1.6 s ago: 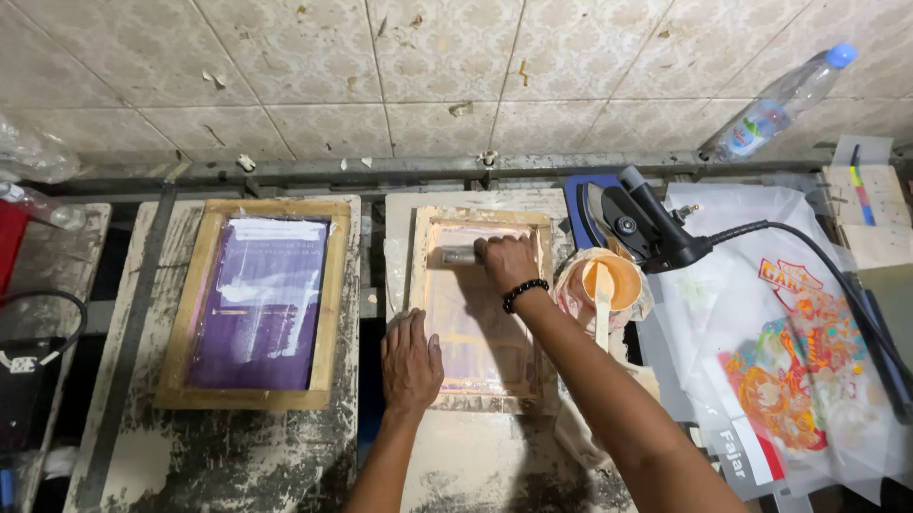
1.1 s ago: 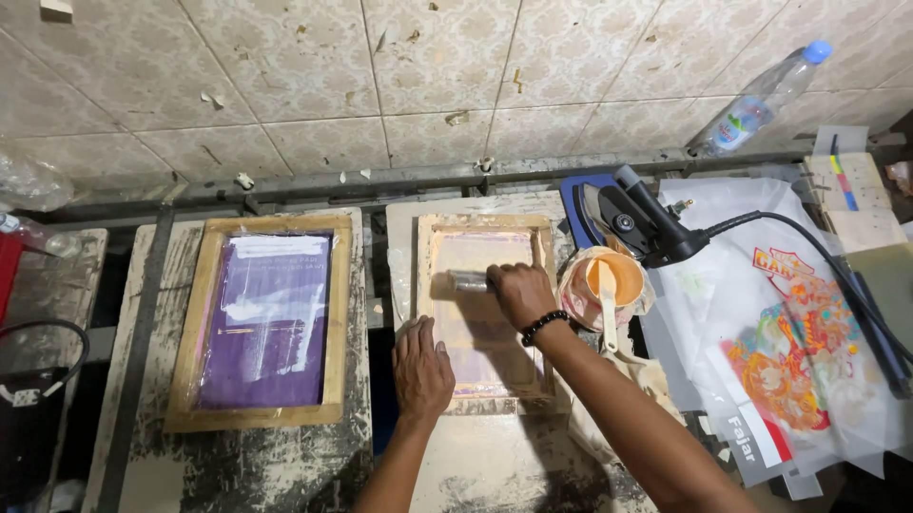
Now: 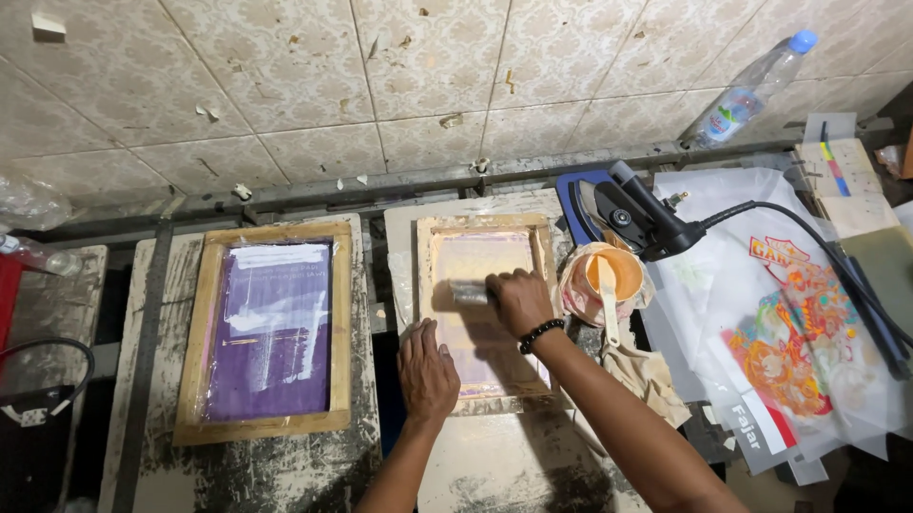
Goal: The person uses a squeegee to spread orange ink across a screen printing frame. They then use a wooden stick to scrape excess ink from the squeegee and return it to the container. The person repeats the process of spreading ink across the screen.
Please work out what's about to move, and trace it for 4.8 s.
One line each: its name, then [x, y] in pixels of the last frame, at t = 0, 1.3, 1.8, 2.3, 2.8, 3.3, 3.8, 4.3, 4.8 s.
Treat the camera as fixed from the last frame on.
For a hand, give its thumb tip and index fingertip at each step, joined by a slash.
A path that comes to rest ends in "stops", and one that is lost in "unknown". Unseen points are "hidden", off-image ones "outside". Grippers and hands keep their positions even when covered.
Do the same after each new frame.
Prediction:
metal squeegee: [485, 292] [479, 291] [475, 266] [482, 276] [481, 269] [488, 327] [485, 322] [478, 301] [478, 284]
right hand: [497, 292]/[494, 291] [488, 302]/[481, 296] [486, 266]/[486, 267] [493, 281]/[487, 277] [491, 275]/[488, 272] [506, 329]/[499, 324] [502, 327]/[498, 325] [488, 302]/[490, 303] [488, 291]/[483, 288]

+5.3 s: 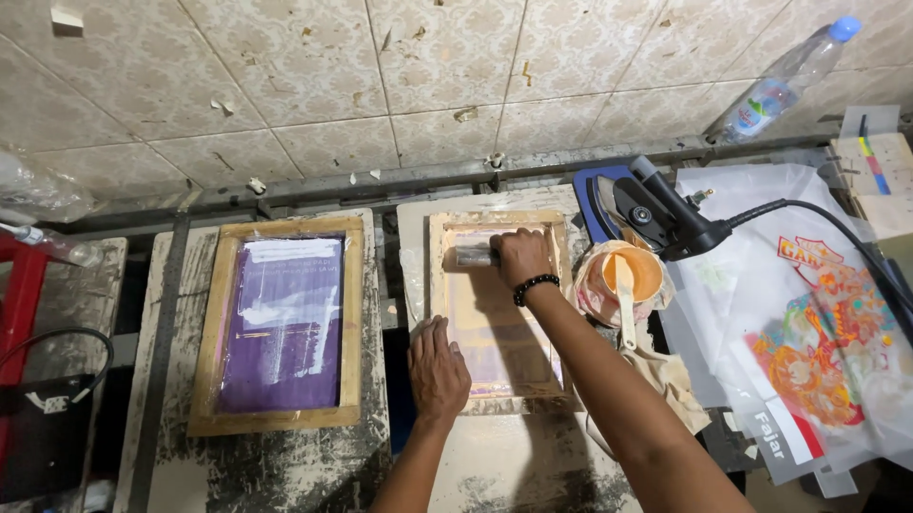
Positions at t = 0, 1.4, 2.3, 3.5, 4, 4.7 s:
metal squeegee: [489, 256] [491, 293] [495, 276] [492, 262] [498, 342] [494, 270]
right hand: [505, 256]/[502, 258] [506, 299]/[503, 296] [507, 281]/[503, 278] [507, 254]/[502, 265] [509, 323]/[512, 337] [511, 262]/[507, 273]

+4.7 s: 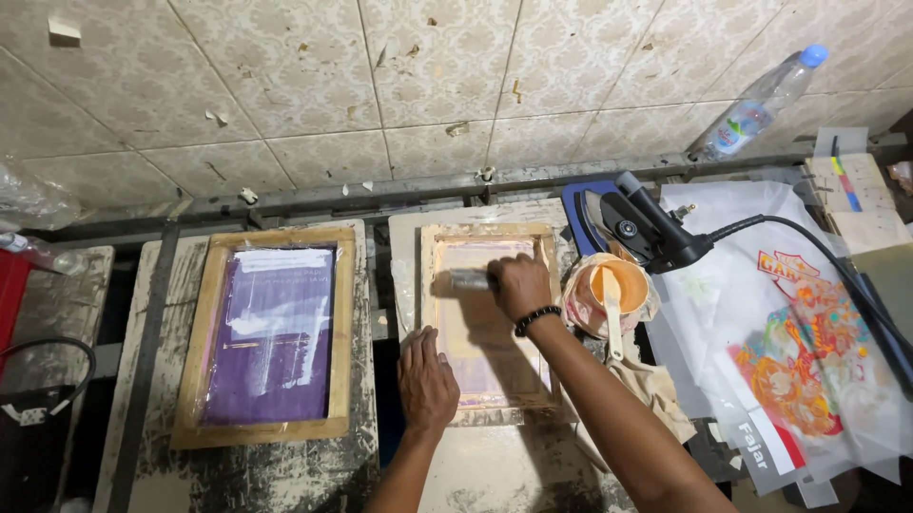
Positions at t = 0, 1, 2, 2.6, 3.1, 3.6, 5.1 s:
metal squeegee: [484, 281] [485, 333] [498, 334] [485, 330] [486, 261] [480, 298] [481, 268]
right hand: [500, 273]/[497, 284] [498, 337]/[492, 337] [511, 347]/[517, 341] [497, 336]/[497, 323] [499, 273]/[497, 259] [490, 304]/[487, 303] [495, 266]/[491, 268]

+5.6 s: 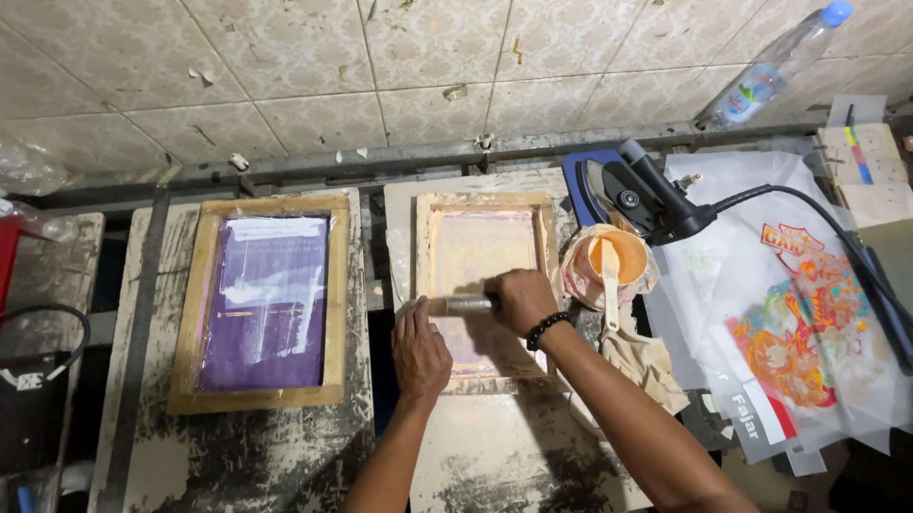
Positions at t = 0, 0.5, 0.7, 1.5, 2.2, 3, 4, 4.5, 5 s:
metal squeegee: [482, 305] [485, 288] [478, 229] [478, 269] [479, 294] [497, 313] [485, 240] [486, 227] [480, 270]
right hand: [499, 306]/[500, 303] [500, 291]/[497, 287] [494, 237]/[488, 230] [488, 272]/[482, 274] [497, 297]/[495, 296] [507, 325]/[506, 306] [495, 246]/[492, 226] [502, 232]/[496, 224] [499, 267]/[494, 269]

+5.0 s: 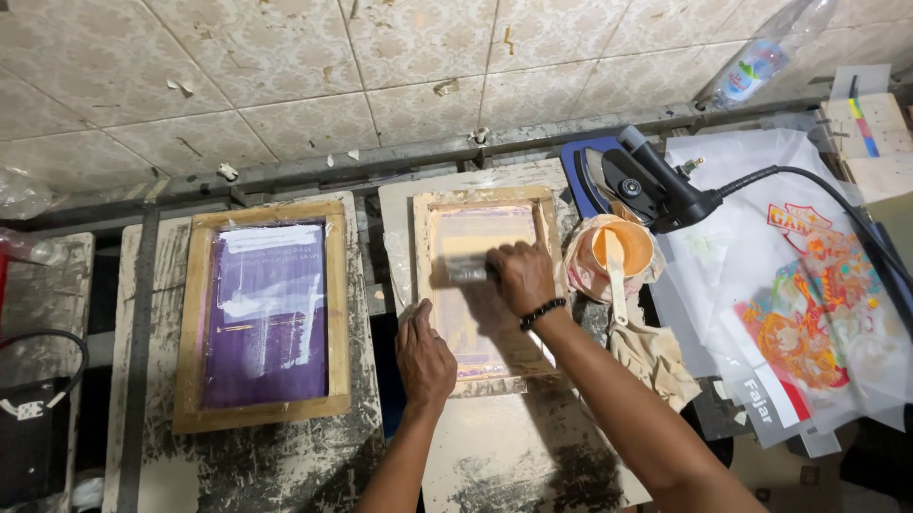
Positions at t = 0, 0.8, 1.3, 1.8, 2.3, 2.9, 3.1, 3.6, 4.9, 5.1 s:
metal squeegee: [479, 269] [477, 251] [474, 228] [480, 319] [500, 289] [489, 304] [484, 271] [476, 217] [582, 329] [614, 336]
left hand: [425, 328]/[431, 301] [424, 329]/[430, 302] [425, 330]/[429, 304] [424, 328]/[430, 302] [424, 331]/[430, 304] [424, 331]/[430, 301] [424, 330]/[430, 302] [426, 331]/[431, 303] [458, 400]/[456, 383] [458, 398]/[456, 383]
right hand: [499, 266]/[493, 267] [487, 251]/[484, 249] [494, 239]/[488, 230] [498, 333]/[492, 322] [515, 304]/[516, 289] [497, 313]/[502, 296] [493, 280]/[495, 261] [489, 226]/[490, 212] [583, 340]/[597, 331] [615, 348]/[627, 342]

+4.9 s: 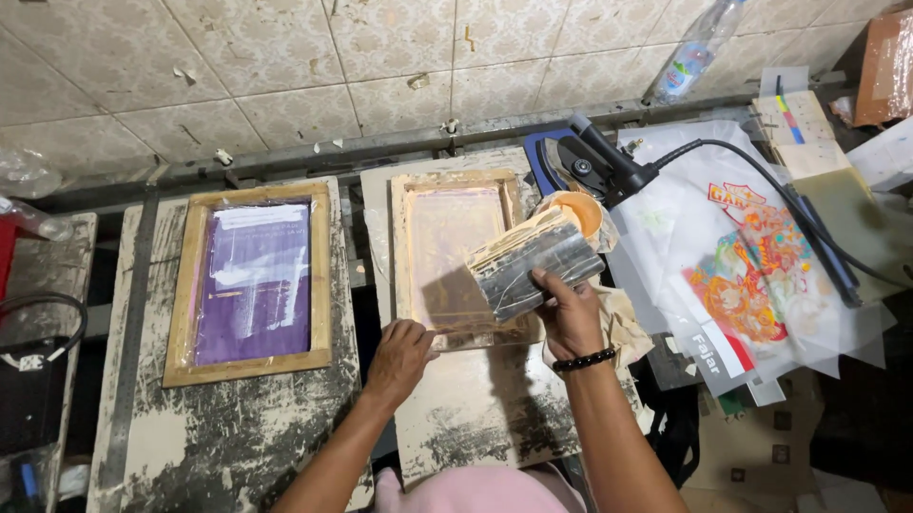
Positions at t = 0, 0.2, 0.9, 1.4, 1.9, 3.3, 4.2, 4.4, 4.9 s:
metal squeegee: [534, 264] [559, 264] [609, 248] [622, 231] [616, 235] [488, 246] [440, 288] [447, 293] [452, 285]
wooden screen frame with orange ink: [461, 258] [462, 258] [465, 243] [467, 221] [466, 235] [459, 251] stops
wooden stick: [573, 238] [573, 238] [573, 238] [573, 238] [573, 238] [573, 238] [573, 238] [574, 244] [584, 257]
left hand: [433, 355]/[431, 338] [433, 353]/[431, 338] [420, 318]/[420, 302] [416, 263]/[410, 250] [419, 303]/[414, 288] [472, 360]/[459, 333] [414, 283]/[401, 291] [420, 282]/[404, 289] [428, 268]/[412, 270]
right hand: [533, 271]/[547, 267] [559, 271]/[571, 271] [612, 256]/[625, 252] [623, 234]/[638, 231] [616, 242]/[632, 240] [494, 247]/[517, 227] [593, 267]/[574, 281] [579, 259]/[575, 265] [604, 306]/[601, 304]

